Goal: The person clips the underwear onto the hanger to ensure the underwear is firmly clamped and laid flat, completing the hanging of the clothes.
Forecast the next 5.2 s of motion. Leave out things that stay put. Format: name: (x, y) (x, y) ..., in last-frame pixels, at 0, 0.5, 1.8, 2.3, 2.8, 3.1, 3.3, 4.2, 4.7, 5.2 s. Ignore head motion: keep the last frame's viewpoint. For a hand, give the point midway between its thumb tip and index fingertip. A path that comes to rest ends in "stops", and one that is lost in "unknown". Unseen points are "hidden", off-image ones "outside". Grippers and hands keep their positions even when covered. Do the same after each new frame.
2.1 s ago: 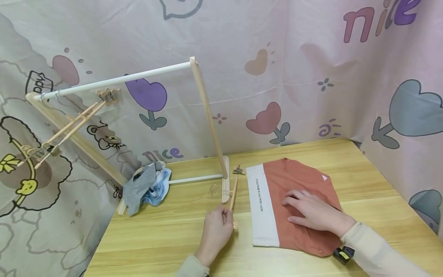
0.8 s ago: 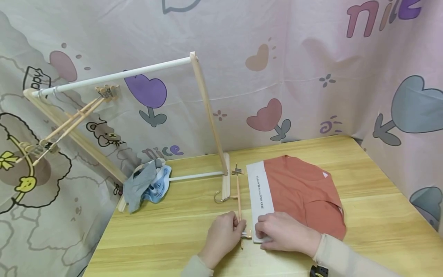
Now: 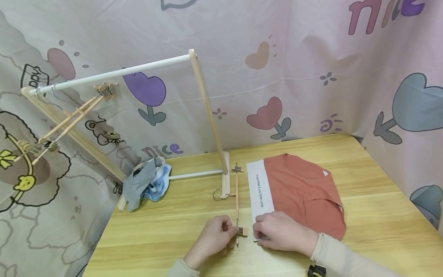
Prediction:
left hand: (232, 236) (234, 237) (235, 238) (237, 239) (239, 240) (240, 241) (241, 241) (242, 243) (230, 218) (226, 180)
right hand: (256, 246) (256, 245) (257, 242) (259, 244) (261, 244) (259, 245) (259, 246) (260, 237) (263, 214) (250, 172)

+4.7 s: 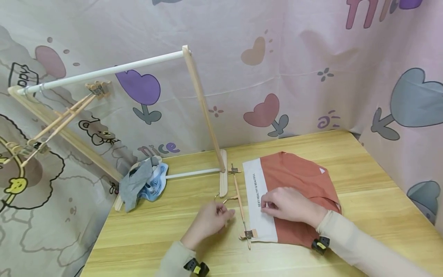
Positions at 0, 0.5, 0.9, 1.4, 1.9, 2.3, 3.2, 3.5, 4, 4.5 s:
rust-orange underwear with white waistband: (291, 186) (291, 186) (282, 204) (284, 205) (289, 207) stops
left hand: (227, 218) (224, 179) (227, 173) (230, 172) (228, 171) (230, 169) (228, 175) stops
right hand: (260, 213) (247, 170) (242, 162) (242, 165) (241, 164) (240, 165) (235, 167) (238, 170) stops

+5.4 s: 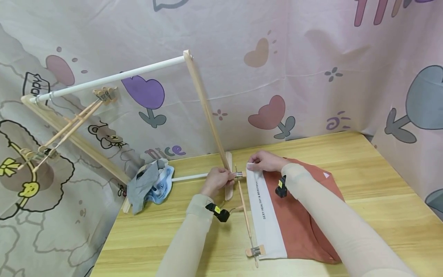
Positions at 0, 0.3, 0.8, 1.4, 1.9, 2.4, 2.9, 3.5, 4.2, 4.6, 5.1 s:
left hand: (231, 177) (231, 176) (230, 175) (231, 176) (234, 175) (235, 175) (235, 178) (235, 181) (237, 180) (240, 206) (247, 225)
right hand: (244, 170) (244, 170) (244, 170) (244, 170) (243, 169) (241, 169) (242, 161) (261, 182) unknown

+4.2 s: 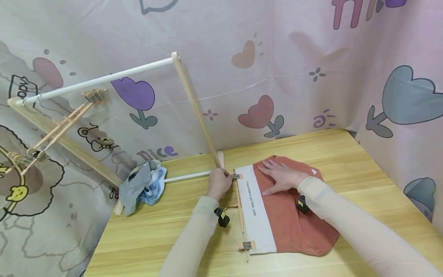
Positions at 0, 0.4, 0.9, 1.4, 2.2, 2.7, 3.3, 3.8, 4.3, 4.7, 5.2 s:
rust-orange underwear with white waistband: (285, 208) (285, 208) (285, 208) (283, 210) (244, 220) (206, 218) (171, 202) (139, 178) (111, 161) (102, 152) (107, 152)
wooden clip hanger: (240, 209) (241, 210) (239, 210) (237, 210) (203, 202) (173, 195) (141, 177) (119, 157) (94, 132) (80, 120) (89, 120)
left hand: (228, 178) (232, 203) (238, 221) (236, 219) (197, 215) (161, 208) (127, 190) (104, 164) (73, 139) (57, 124) (66, 124)

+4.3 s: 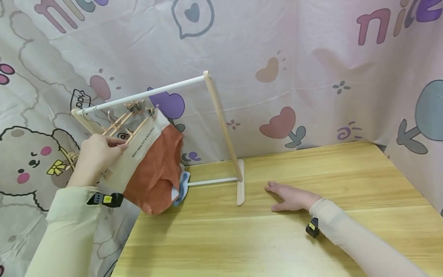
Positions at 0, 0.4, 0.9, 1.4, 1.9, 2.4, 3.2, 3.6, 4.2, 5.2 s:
rust-orange underwear with white waistband: (147, 163) (140, 155) (143, 155) (144, 155) (145, 149) stops
wooden clip hanger: (131, 137) (121, 126) (128, 126) (128, 128) (130, 127) (125, 132) stops
gray underwear with white waistband: (166, 193) (166, 193) (166, 193) (166, 193) (166, 193) (160, 188) (157, 185) (159, 183) (181, 177) (179, 167)
light blue underwear: (183, 187) (183, 187) (183, 187) (183, 187) (183, 187) (183, 187) (183, 187) (183, 187) (196, 186) (193, 187)
left hand: (118, 143) (106, 131) (113, 130) (115, 132) (117, 130) (169, 165) (166, 187) (162, 193) (181, 194) (163, 153)

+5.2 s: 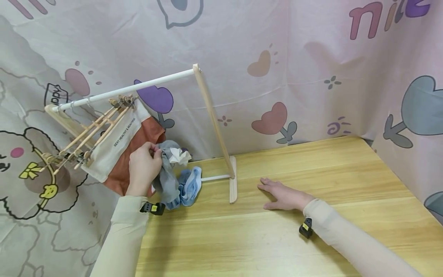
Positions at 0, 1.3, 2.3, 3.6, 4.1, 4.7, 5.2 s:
gray underwear with white waistband: (168, 170) (257, 197) (281, 216) (272, 215) (272, 215) (269, 214) (273, 222)
left hand: (151, 152) (253, 180) (262, 230) (239, 215) (241, 223) (241, 240) (225, 202)

